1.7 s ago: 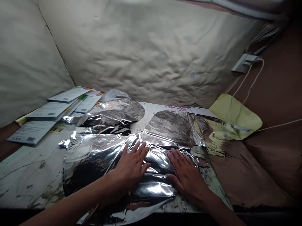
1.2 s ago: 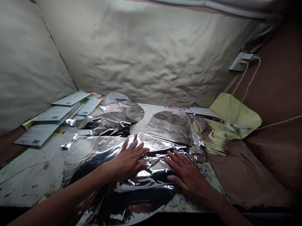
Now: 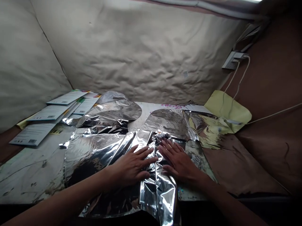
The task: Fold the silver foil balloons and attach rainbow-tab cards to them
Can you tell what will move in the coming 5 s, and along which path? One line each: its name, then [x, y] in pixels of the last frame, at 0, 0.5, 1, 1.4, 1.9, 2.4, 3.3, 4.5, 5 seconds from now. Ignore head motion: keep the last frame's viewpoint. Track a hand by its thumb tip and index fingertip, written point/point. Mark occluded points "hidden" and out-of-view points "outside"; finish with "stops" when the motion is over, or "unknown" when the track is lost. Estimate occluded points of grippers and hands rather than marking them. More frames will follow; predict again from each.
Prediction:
silver foil balloon: [160, 176] [168, 171] [159, 159] [161, 168] [164, 175] [161, 161] [160, 155] [159, 163] [157, 151]
left hand: [151, 177]/[159, 159] [148, 179]/[158, 162] [150, 167]/[151, 146] [150, 179]/[156, 157] outside/[168, 187] [152, 177]/[157, 160] [153, 139]/[147, 147] [164, 180]/[160, 151] unknown
right hand: [165, 170]/[159, 150] [171, 190]/[161, 185] [166, 163]/[173, 143] [168, 174]/[174, 149] [178, 211]/[169, 173] [173, 161]/[171, 165] [170, 157]/[176, 144] [164, 167]/[165, 148] unknown

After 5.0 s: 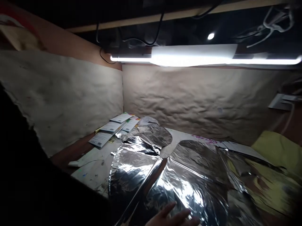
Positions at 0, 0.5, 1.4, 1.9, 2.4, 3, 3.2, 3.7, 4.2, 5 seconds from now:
silver foil balloon: [193, 181] [190, 167] [190, 168] [189, 165] [193, 164] [193, 164] [193, 164] [188, 174] [240, 213] [226, 170]
white rainbow-tab card sleeve: hidden hidden hidden [211, 112] [186, 136] [190, 142] [180, 149] [167, 140] [186, 170] [181, 164]

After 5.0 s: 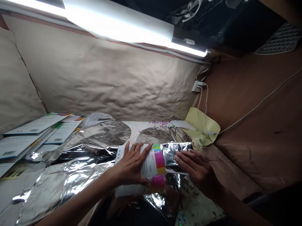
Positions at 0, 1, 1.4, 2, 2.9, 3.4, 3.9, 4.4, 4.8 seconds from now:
white rainbow-tab card sleeve: [141, 161] [137, 148] [140, 151] [153, 153] [149, 186] [150, 194] [149, 200] [146, 203] [147, 204]
left hand: [149, 187]/[152, 144] [147, 157]/[151, 135] [152, 169]/[155, 140] [154, 148]/[151, 143] [143, 153]/[144, 152] [137, 161]/[141, 160] [143, 168]/[147, 167] [141, 170]/[143, 167] [142, 173]/[139, 165]
right hand: [186, 163]/[175, 159] [161, 140]/[154, 145] [152, 157]/[151, 155] [171, 138]/[177, 124] [153, 153]/[152, 153] [152, 158]/[148, 156] [148, 171]/[147, 172] [147, 172]/[148, 170] [148, 171]/[149, 168]

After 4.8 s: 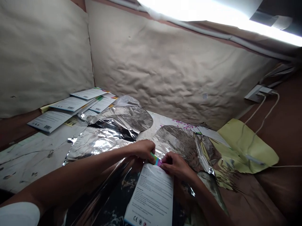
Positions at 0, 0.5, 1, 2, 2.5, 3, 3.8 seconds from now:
white rainbow-tab card sleeve: [152, 193] [150, 181] [147, 180] [172, 176] [198, 173] stops
white rainbow-tab card sleeve: [90, 94] [90, 94] [90, 94] [90, 94] [88, 93] [90, 92] [152, 135]
white rainbow-tab card sleeve: [71, 104] [71, 104] [71, 104] [71, 104] [63, 103] [67, 102] [133, 151]
white rainbow-tab card sleeve: [50, 121] [50, 121] [50, 121] [50, 121] [50, 121] [48, 115] [104, 160]
left hand: [156, 165]/[155, 155] [164, 161]/[160, 159] [164, 163]/[161, 160] [171, 137]/[169, 145] [103, 105]/[101, 96] [91, 106]/[87, 101] [151, 168]/[150, 144]
right hand: [162, 165]/[164, 163] [168, 163]/[167, 160] [165, 162]/[160, 152] [181, 147]/[174, 149] unknown

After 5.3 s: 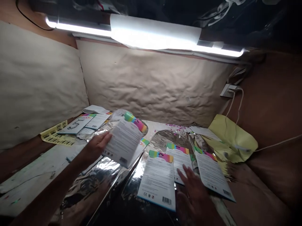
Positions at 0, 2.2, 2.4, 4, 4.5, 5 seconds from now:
white rainbow-tab card sleeve: [136, 155] [136, 155] [118, 174] hidden hidden [104, 173]
white rainbow-tab card sleeve: hidden [130, 149] [176, 193] hidden hidden [196, 183]
yellow sticker backing sheet: [233, 137] [233, 137] [233, 137] [233, 137] [244, 116] [213, 118]
right hand: [183, 188]/[181, 170] [174, 184]/[173, 165] [196, 191]/[203, 173] unknown

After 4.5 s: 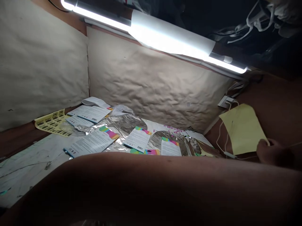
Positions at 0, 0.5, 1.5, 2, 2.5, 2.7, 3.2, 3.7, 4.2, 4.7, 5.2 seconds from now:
yellow sticker backing sheet: [244, 129] [217, 127] [165, 123] [165, 153] [158, 167] [160, 166] [165, 168] [165, 161] [168, 163] stops

